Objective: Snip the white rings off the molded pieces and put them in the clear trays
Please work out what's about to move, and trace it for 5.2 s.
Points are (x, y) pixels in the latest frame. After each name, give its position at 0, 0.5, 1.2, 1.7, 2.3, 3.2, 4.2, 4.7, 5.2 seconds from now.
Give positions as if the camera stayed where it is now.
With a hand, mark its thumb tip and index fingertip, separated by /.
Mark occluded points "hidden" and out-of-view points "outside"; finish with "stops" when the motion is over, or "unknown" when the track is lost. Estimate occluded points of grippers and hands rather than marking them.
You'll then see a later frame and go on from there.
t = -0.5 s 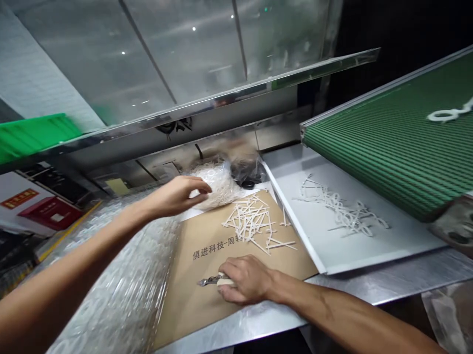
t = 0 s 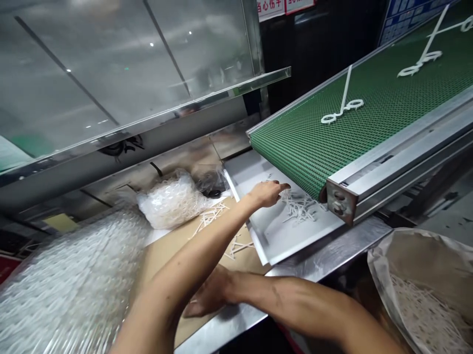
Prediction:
small metal snips with white handles: (179, 301) (176, 303) hidden hidden (193, 256) (194, 258) (176, 296) stops
white molded piece with rings and stem: hidden hidden hidden (273, 202) (157, 245) (174, 282) (165, 281) stops
white plastic ring: hidden hidden hidden hidden hidden (166, 293) (152, 302) (153, 301) (155, 301)
white plastic ring: hidden hidden hidden hidden hidden (180, 274) (171, 267) stops
left hand: (281, 197)/(289, 190) (272, 194)/(270, 197) (264, 224)/(268, 217) (272, 210)/(275, 206) (163, 255)/(164, 251) (165, 298)/(168, 290) (156, 307)/(145, 299) stops
right hand: (175, 308)/(183, 302) (169, 322)/(183, 296) unknown

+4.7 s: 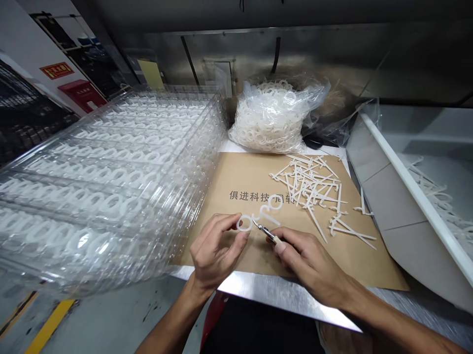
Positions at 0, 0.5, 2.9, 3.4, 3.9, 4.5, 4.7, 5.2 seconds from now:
small metal snips with white handles: (271, 236) (271, 235) hidden hidden hidden (258, 259) (256, 263) (257, 263)
white molded piece with rings and stem: (263, 211) (266, 213) hidden hidden hidden hidden hidden (285, 186)
white plastic ring: (245, 223) (247, 225) (149, 86) hidden hidden hidden hidden hidden
white plastic ring: (276, 202) (279, 205) hidden hidden hidden hidden hidden (277, 184)
left hand: (244, 230)/(242, 218) (246, 232)/(246, 219) (152, 87)/(152, 86) (153, 86)/(157, 91) (258, 130)/(258, 131) (322, 213)/(326, 207) (334, 223)/(332, 222) (281, 183)/(277, 184)

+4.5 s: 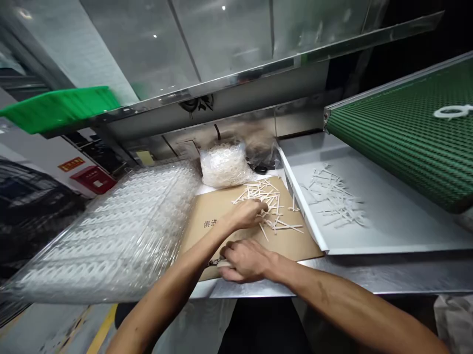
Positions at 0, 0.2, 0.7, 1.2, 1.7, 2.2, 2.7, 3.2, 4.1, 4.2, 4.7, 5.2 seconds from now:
small metal snips with white handles: (220, 263) (220, 266) (221, 266) (223, 263) (225, 250) (228, 234) (225, 239) stops
white molded piece with rings and stem: hidden hidden (229, 207) (224, 221) (222, 222) (212, 219) (214, 224) (216, 223) (219, 224) stops
white plastic ring: hidden hidden (223, 207) (217, 223) (215, 228) (206, 224) (205, 233) stops
left hand: (262, 218)/(266, 214) (269, 223)/(270, 223) (224, 205)/(224, 207) (220, 224)/(220, 224) (215, 228)/(217, 227) (205, 227)/(204, 220) (204, 236)/(203, 234) (206, 237)/(206, 235) (211, 237)/(204, 225) stops
right hand: (221, 272)/(226, 259) (220, 275)/(226, 260) (223, 273)/(228, 261) (227, 269)/(227, 260) (227, 254)/(226, 249) (228, 235)/(228, 243) (225, 240)/(229, 253) (223, 241)/(229, 256) (225, 239)/(232, 254) (225, 238)/(231, 253) stops

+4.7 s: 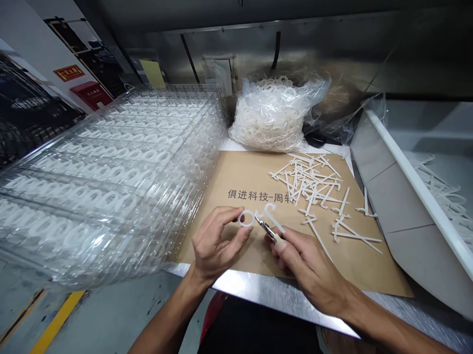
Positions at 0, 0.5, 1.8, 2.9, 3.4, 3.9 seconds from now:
white plastic ring: (247, 218) (248, 219) (247, 217) (84, 42) (166, 91) hidden
left hand: (248, 224)/(245, 211) (248, 226)/(246, 210) (248, 225)/(245, 213) (90, 41)/(104, 39) (173, 95)/(172, 95) (146, 86)/(154, 89)

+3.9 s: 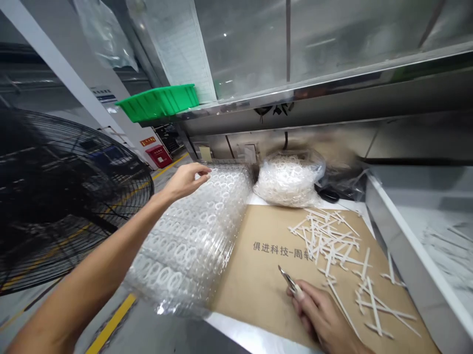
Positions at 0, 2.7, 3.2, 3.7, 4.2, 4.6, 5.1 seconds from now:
small metal snips with white handles: (293, 285) hidden (278, 299) (280, 297) (293, 287) (293, 278) (295, 279)
white molded piece with rings and stem: hidden hidden (279, 255) (277, 251) (273, 247) (282, 253) (284, 257)
white plastic ring: hidden hidden (270, 260) (266, 257) (261, 254) (272, 257) (272, 262)

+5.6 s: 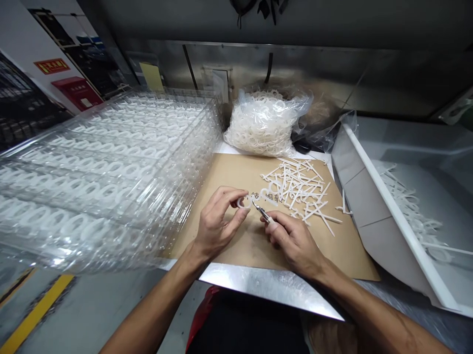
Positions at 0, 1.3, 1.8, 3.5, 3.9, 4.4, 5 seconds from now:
small metal snips with white handles: (265, 215) (266, 216) (265, 217) (259, 241) (247, 242) (244, 256) (276, 214)
white molded piece with rings and stem: hidden (260, 198) (304, 228) (304, 228) (304, 228) (303, 237) (264, 173)
white plastic ring: hidden (245, 203) (247, 203) (178, 85) hidden hidden hidden
right hand: (269, 221)/(262, 228) (269, 221)/(262, 229) (268, 223)/(267, 237) (259, 245)/(253, 242) (249, 253)/(253, 242) (248, 268)/(252, 251) (275, 218)/(269, 220)

